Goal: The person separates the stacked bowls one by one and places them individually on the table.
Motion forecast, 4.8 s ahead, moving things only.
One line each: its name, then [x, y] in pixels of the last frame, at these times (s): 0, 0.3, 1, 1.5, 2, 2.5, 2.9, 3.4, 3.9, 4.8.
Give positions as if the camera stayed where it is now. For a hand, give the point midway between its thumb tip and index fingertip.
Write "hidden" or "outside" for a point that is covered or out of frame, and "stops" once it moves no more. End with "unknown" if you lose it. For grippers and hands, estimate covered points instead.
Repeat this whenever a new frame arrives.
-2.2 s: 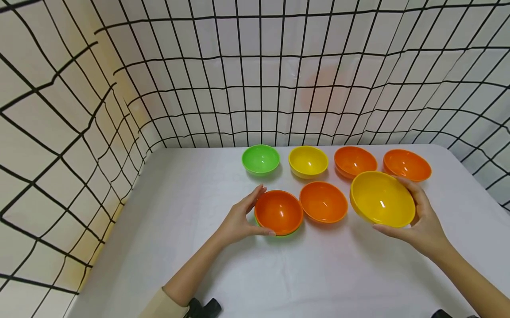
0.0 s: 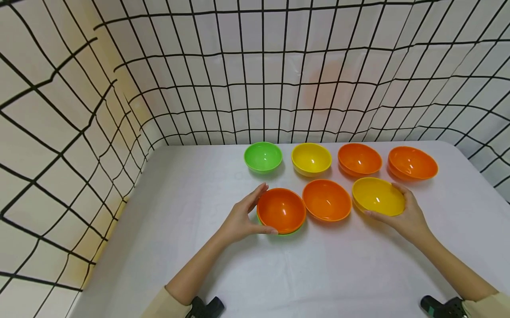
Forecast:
right hand: [386, 195] [387, 197] [387, 197] [395, 188] [390, 183] [349, 177] [323, 179] [299, 191] [283, 204] [283, 209]

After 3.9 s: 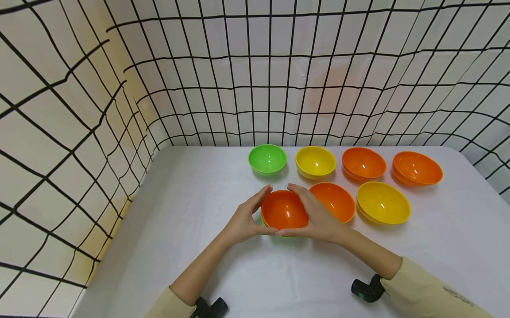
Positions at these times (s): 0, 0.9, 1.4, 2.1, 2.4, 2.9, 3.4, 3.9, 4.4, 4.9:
orange plastic bowl: [284, 213] [285, 213] [284, 213] [285, 213] [285, 212] [284, 213] [285, 212] [285, 213] [284, 211] [294, 205]

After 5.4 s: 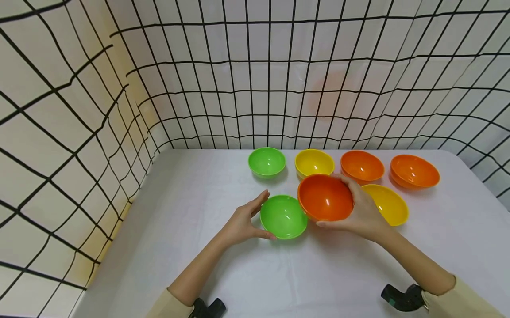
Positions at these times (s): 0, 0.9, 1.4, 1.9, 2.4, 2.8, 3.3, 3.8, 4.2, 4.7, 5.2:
orange plastic bowl: [325, 199] [381, 207] [413, 207] [446, 209] [447, 212] [443, 212] stops
right hand: [329, 197] [383, 205] [418, 205] [452, 207] [455, 210] [451, 211] [449, 211] [451, 209] [446, 204] [432, 201] [376, 197]

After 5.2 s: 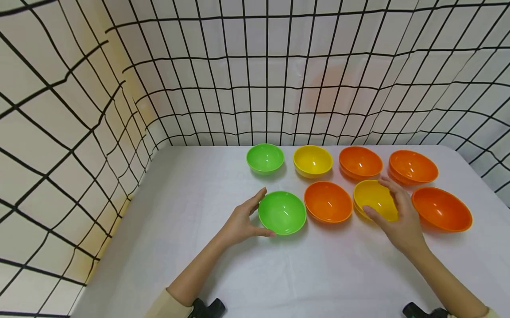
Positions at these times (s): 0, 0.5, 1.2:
right hand: [374, 193] [340, 194] unknown

